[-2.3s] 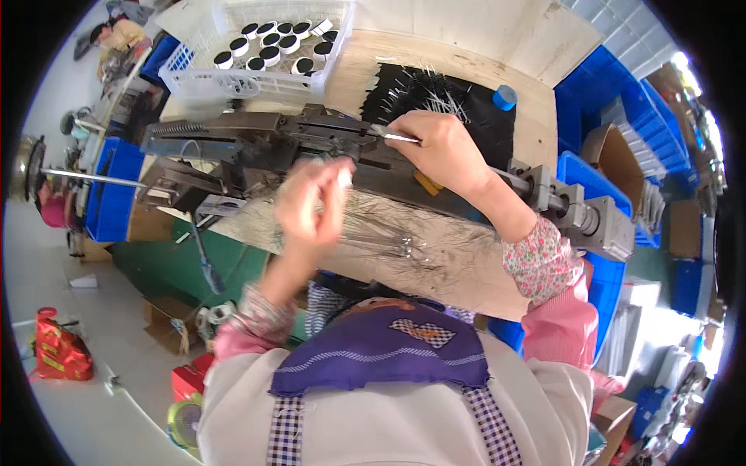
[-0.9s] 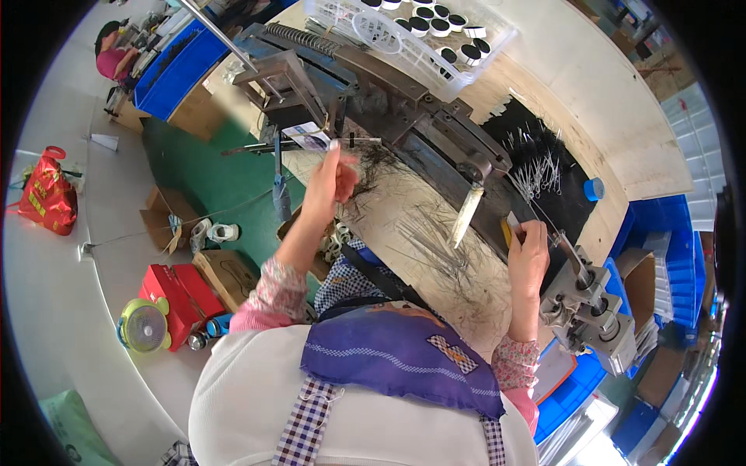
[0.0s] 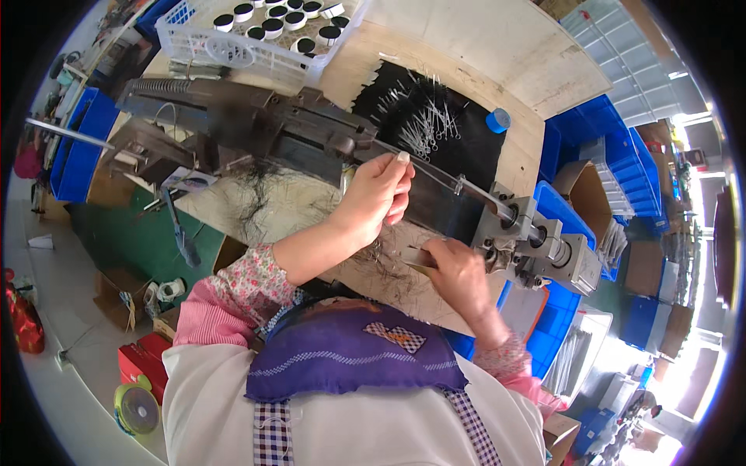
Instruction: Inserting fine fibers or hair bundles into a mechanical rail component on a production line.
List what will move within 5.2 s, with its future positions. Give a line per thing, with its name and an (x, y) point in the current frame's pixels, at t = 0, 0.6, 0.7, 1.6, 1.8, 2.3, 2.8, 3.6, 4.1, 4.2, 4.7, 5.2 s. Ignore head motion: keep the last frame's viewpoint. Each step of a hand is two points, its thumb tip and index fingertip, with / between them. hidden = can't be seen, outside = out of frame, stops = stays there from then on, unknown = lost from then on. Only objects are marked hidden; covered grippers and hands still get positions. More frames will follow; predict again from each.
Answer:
small flat metal plate: (422, 261) (419, 138) (416, 136) (415, 144) (399, 144) (407, 144) (417, 151) (413, 130) (409, 144) (407, 171) (401, 271) (427, 265)
yellow bristle holder: (415, 179) (414, 165) (411, 163) (399, 154) (394, 155) (401, 154) (398, 151) (402, 148) (391, 149) (393, 148) (415, 191) (410, 189)
blue-handled feeder lever: (186, 247) (186, 247) (186, 247) (186, 247) (186, 247) (186, 247) (186, 247) (186, 247) (186, 247) (186, 247) (186, 247) (162, 247)
left hand: (407, 155)/(409, 178) (404, 159)/(413, 179) (401, 157)/(410, 178) (349, 143)/(408, 151) (344, 143)/(405, 147) (348, 138)/(410, 147) (349, 139)/(408, 148) (349, 133)/(410, 143) (342, 139)/(399, 147) (343, 135)/(400, 144) (409, 185)/(419, 185) (170, 244)/(135, 230)
right hand: (436, 249)/(436, 240) (423, 157)/(418, 157) (421, 155)/(416, 156) (435, 160)/(428, 146) (427, 158)/(419, 148) (435, 158)/(427, 148) (442, 164)/(433, 152) (436, 145)/(430, 134) (425, 182)/(419, 146) (424, 183)/(416, 144) (404, 270)/(405, 258) (409, 262)/(417, 255)

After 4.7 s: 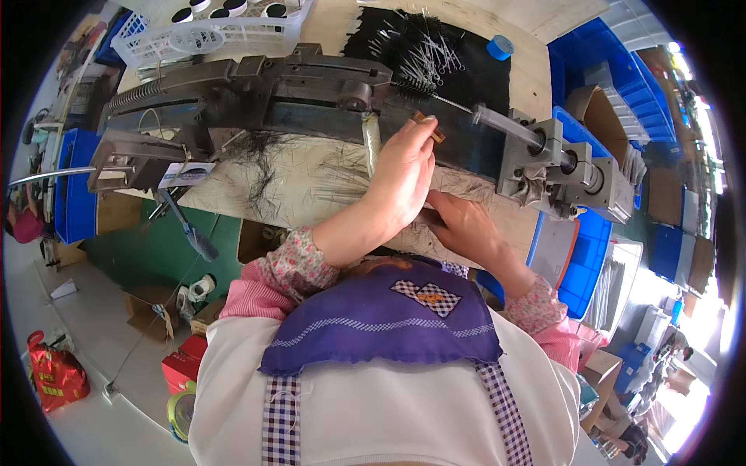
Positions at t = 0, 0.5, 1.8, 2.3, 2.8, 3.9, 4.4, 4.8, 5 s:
small flat metal plate: (429, 216) (456, 205) (429, 115) hidden hidden hidden hidden hidden (438, 74)
yellow bristle holder: (429, 127) (423, 126) (423, 126) (423, 126) (423, 126) (434, 129) (512, 185) (397, 88) (411, 92)
white-wrapped clamp lever: (372, 144) (372, 144) (320, 107) (359, 143) stops
blue-handled feeder lever: (199, 242) (177, 249) (196, 246) stops
looped brush wire: (431, 94) (431, 94) hidden (434, 42) hidden hidden hidden hidden hidden
looped brush wire: hidden (421, 201) hidden (475, 145) (406, 72) (428, 89) stops
left hand: (421, 122)/(432, 121) (185, 243)/(146, 241) (294, 121)/(306, 135) (453, 162)/(446, 166) (360, 92)/(369, 90) (227, 148)/(243, 150) (448, 106)/(451, 130) (408, 91)/(422, 111) (402, 92)/(417, 112)
right hand: (432, 214)/(431, 201) (436, 205)/(443, 196) (456, 124)/(446, 103) (451, 59)/(453, 52) (419, 93)/(414, 79) (437, 122)/(447, 117) (517, 168)/(529, 166) (423, 88)/(408, 80) (429, 84)/(417, 80)

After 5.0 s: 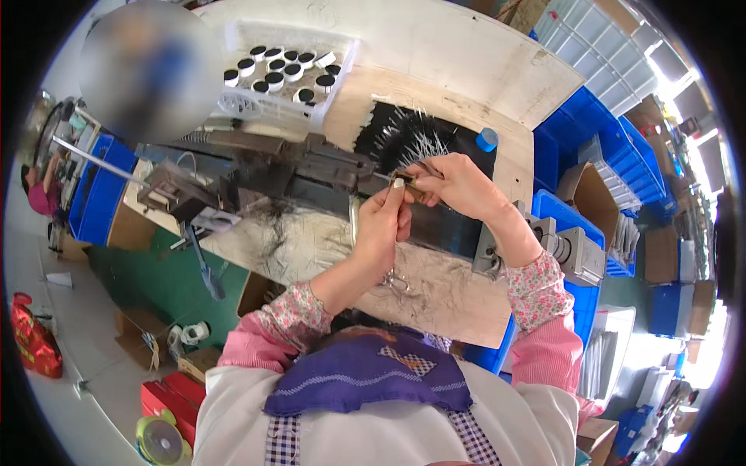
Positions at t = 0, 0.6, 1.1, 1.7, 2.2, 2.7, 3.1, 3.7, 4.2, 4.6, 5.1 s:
small flat metal plate: (429, 169) (440, 140) (392, 183) (397, 174) (403, 171) (405, 167) (410, 237) (413, 288) (416, 264) (419, 241) (423, 205)
yellow bristle holder: (408, 183) (396, 172) (396, 177) (395, 183) (398, 183) (393, 179) (396, 185) (409, 229) stops
white-wrapped clamp lever: (354, 219) (354, 219) (354, 219) (354, 219) (354, 219) (354, 219) (354, 219) (354, 219) (354, 219) (354, 219) (316, 191)
blue-handled feeder lever: (211, 281) (211, 281) (211, 281) (211, 281) (211, 281) (211, 281) (211, 281) (211, 281) (190, 262) (203, 283) (203, 283)
looped brush wire: hidden hidden hidden hidden hidden hidden hidden hidden (472, 256) (475, 199) (461, 204)
left hand: (398, 183)/(409, 201) (354, 163)/(407, 170) (360, 185)/(408, 187) (355, 175)/(404, 177) (355, 171)/(405, 177) (348, 174)/(396, 176) (365, 167)/(399, 174) (306, 279)/(312, 249) (236, 272)/(207, 249) (351, 247)/(359, 256) (287, 190)/(294, 197)
right hand: (420, 178)/(412, 173) (444, 175)/(432, 149) (420, 195)/(408, 173) (418, 176)/(410, 171) (420, 180)/(410, 172) (427, 187)/(419, 162) (424, 210)/(423, 192) (407, 294)/(408, 279) (481, 252)/(483, 252) (464, 206)/(459, 198) (442, 208)/(434, 194)

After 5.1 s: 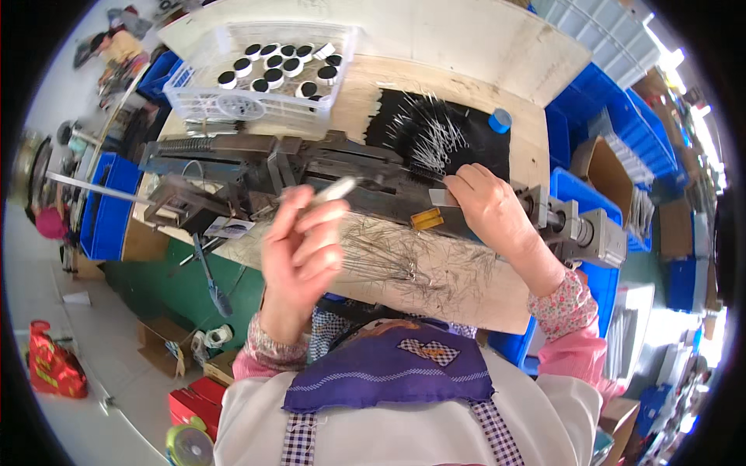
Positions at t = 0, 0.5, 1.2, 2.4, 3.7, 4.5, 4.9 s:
small flat metal plate: (442, 197) (427, 185) (405, 168) (445, 203) hidden (438, 137) (455, 129)
yellow bristle holder: (427, 219) (427, 219) (427, 219) (441, 211) (454, 144) (423, 166) (417, 174)
white-wrapped clamp lever: (330, 193) (312, 205) (308, 200) (376, 217) (376, 217) (376, 217) hidden
looped brush wire: (477, 194) (464, 196) (415, 163) (449, 184) stops
left hand: (299, 196)/(308, 204) (455, 209)/(446, 215) (326, 183)/(348, 196) (261, 224)/(272, 224) (434, 170)/(442, 190) (408, 167)/(429, 183) (363, 164)/(424, 164)
right hand: (461, 198)/(453, 185) (453, 169)/(458, 156) (406, 171)/(407, 163) (452, 211)/(448, 207) (469, 134)/(466, 126) (428, 154)/(421, 155) (460, 151)/(452, 124)

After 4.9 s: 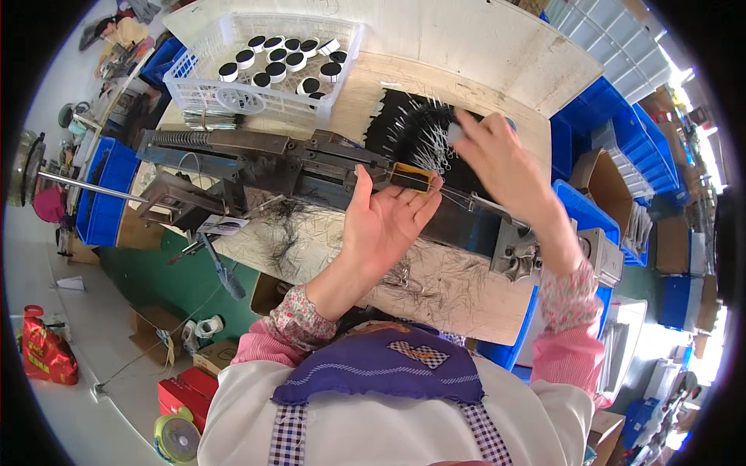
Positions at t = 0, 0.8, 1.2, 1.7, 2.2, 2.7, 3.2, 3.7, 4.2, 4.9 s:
small flat metal plate: (455, 134) (423, 170) (413, 159) (415, 166) (415, 167) (406, 166) (395, 166) hidden hidden (433, 263)
yellow bristle holder: (413, 177) (410, 176) (408, 173) (408, 174) (412, 177) (404, 172) (402, 172) (400, 172) (414, 182) (401, 208)
left hand: (357, 164)/(420, 168) (359, 171)/(420, 172) (349, 171)/(411, 168) (351, 168)/(415, 167) (353, 168)/(417, 168) (354, 174)/(404, 174) (355, 176)/(401, 178) (351, 170)/(400, 183) (383, 175)/(406, 178) (244, 258)/(245, 246)
right hand: (458, 157)/(452, 129) (445, 179)/(437, 170) (435, 165)/(429, 156) (436, 174)/(427, 168) (437, 173)/(429, 165) (412, 188)/(403, 177) (427, 179)/(419, 162) (432, 202)/(421, 163) (440, 243)/(438, 221) (421, 262)/(427, 257)

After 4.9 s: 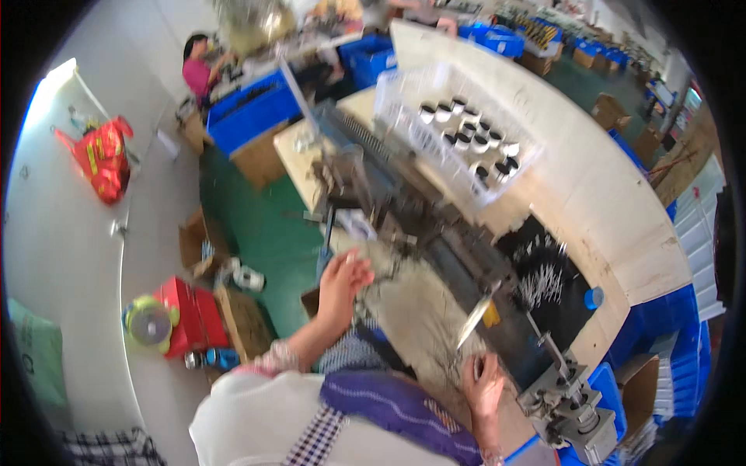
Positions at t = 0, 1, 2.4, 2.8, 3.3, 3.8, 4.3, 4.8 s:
small flat metal plate: (478, 368) hidden (498, 371) (498, 370) (496, 371) stops
blue-handled feeder lever: (323, 263) (323, 263) (327, 232) (319, 260) hidden hidden hidden hidden
left hand: (352, 259)/(358, 252) (346, 224)/(358, 231) (343, 223)/(334, 222) (343, 228)/(358, 233) (355, 210)/(361, 213) (352, 211)/(353, 220) stops
right hand: (470, 362)/(477, 361) (496, 363)/(493, 367) (494, 362)/(492, 363) (494, 362)/(492, 363) (494, 362)/(493, 363) (488, 362)/(488, 363) stops

